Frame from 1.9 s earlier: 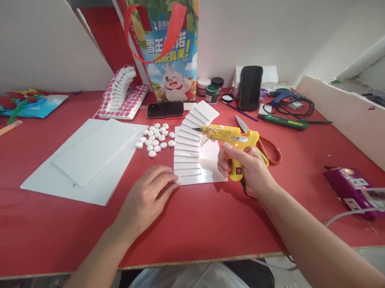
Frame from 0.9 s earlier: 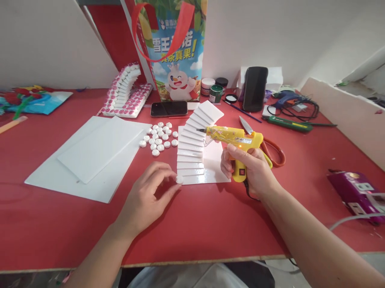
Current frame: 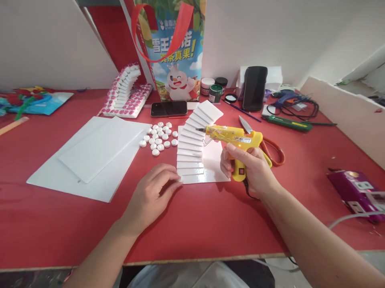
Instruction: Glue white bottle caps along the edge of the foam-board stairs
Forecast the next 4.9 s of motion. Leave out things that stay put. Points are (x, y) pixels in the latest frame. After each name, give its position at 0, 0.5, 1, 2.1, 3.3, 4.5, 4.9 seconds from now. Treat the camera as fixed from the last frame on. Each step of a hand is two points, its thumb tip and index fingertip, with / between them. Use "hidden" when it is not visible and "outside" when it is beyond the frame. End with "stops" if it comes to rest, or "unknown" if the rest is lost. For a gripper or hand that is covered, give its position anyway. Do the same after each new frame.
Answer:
yellow hot glue gun: (237, 141) (245, 137) (242, 123) (242, 126) (219, 142) stops
white bottle cap: (174, 142) (174, 142) (174, 142) (167, 129) (174, 140) stops
left hand: (177, 180)/(179, 181) (163, 170)/(162, 166) (151, 145)/(148, 148) (170, 130)/(169, 127) (175, 140)/(174, 133) stops
right hand: (226, 144)/(231, 164) (234, 136)/(236, 156) (228, 126)/(224, 137) (228, 131)/(224, 142) (208, 152)/(218, 168) (206, 152)/(219, 167) (206, 153)/(206, 165)

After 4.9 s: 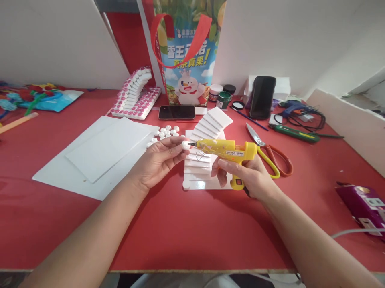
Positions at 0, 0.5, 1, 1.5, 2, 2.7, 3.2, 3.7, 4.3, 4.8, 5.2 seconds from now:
right hand: (218, 161)/(216, 172) (219, 161)/(226, 176) (219, 161)/(229, 176) (220, 159)/(225, 174) (217, 161)/(217, 173) (221, 160)/(229, 178) (217, 161)/(210, 168) (219, 159)/(219, 174) (218, 160)/(217, 176) (221, 159)/(230, 181) (219, 160)/(218, 176)

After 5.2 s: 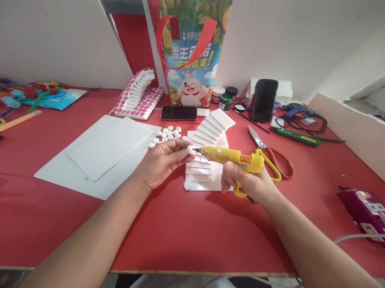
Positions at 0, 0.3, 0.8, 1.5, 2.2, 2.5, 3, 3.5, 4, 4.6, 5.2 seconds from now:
right hand: (222, 162)/(220, 178) (223, 160)/(219, 176) (220, 162)/(219, 178) (220, 162)/(218, 174) (218, 162)/(210, 163) (220, 163)/(220, 177) (215, 165)/(220, 180) (214, 165)/(209, 163) (216, 166)/(215, 176) (213, 166)/(222, 181) (225, 156)/(225, 174)

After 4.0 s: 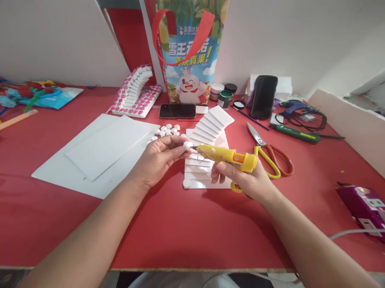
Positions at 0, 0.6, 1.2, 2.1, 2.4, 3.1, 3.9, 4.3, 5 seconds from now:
yellow hot glue gun: (230, 158) (230, 158) (239, 153) (234, 157) (233, 156) (244, 149) stops
white bottle cap: (188, 146) (189, 146) (187, 146) (187, 146) (187, 147) (187, 160) (188, 173) stops
left hand: (190, 146)/(188, 140) (190, 147)/(188, 140) (188, 147)/(186, 140) (190, 148)/(188, 141) (190, 148)/(188, 141) (192, 161)/(188, 158) (191, 174)/(187, 176) (191, 173)/(186, 174) (188, 172)/(192, 175)
right hand: (215, 164)/(214, 173) (212, 164)/(221, 179) (224, 153)/(224, 172) (215, 162)/(206, 158) (214, 161)/(205, 156) (229, 147)/(236, 173) (228, 147)/(214, 149) (227, 148)/(215, 151) (227, 147)/(230, 171)

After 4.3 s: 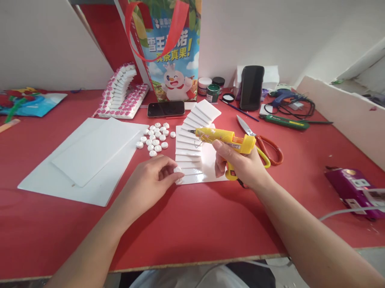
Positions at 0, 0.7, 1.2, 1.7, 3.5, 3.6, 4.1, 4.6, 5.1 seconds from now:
yellow hot glue gun: (229, 141) (228, 141) (228, 141) (233, 137) (185, 145) (185, 143) (181, 141) (175, 131) (170, 129)
left hand: (180, 169)/(176, 171) (176, 168)/(181, 171) (177, 168)/(183, 171) (173, 164)/(175, 167) (201, 178)/(211, 167) (202, 177)/(212, 166) (199, 176)/(208, 163) (196, 159)/(206, 155) (192, 152)/(200, 145)
right hand: (210, 141)/(201, 145) (210, 140)/(217, 164) (210, 140)/(220, 164) (217, 136)/(226, 160) (205, 112)/(205, 106) (207, 112)/(208, 105) (222, 107)/(222, 102) (372, 35)/(360, 53) (253, 117)/(232, 125)

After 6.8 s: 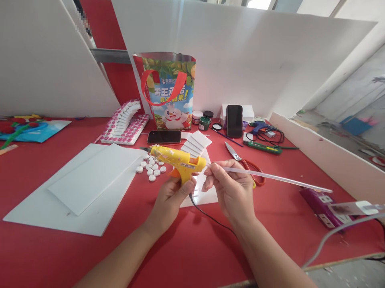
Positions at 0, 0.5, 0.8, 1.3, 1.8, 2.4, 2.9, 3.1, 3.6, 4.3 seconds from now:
yellow hot glue gun: (180, 162) (185, 162) (185, 159) (186, 160) (185, 160) (187, 161) (201, 166) (208, 165) (229, 154) (226, 159)
long translucent glue stick: (265, 175) (251, 170) (262, 177) (256, 172) (250, 171) (269, 178) (265, 177) stops
left hand: (193, 178)/(197, 177) (199, 178)/(199, 184) (196, 176)/(193, 186) (198, 177)/(196, 186) (197, 175)/(197, 187) (196, 176)/(204, 179) (203, 186)/(207, 202) (207, 198)/(211, 202) (162, 168)/(165, 166) (169, 156)/(169, 152)
right hand: (213, 164)/(217, 169) (217, 159)/(216, 174) (215, 158)/(215, 169) (214, 158)/(211, 169) (217, 156)/(212, 168) (233, 148)/(236, 148) (228, 159)/(221, 156) (205, 156)/(200, 158) (217, 154)/(206, 160) (213, 163)/(212, 175)

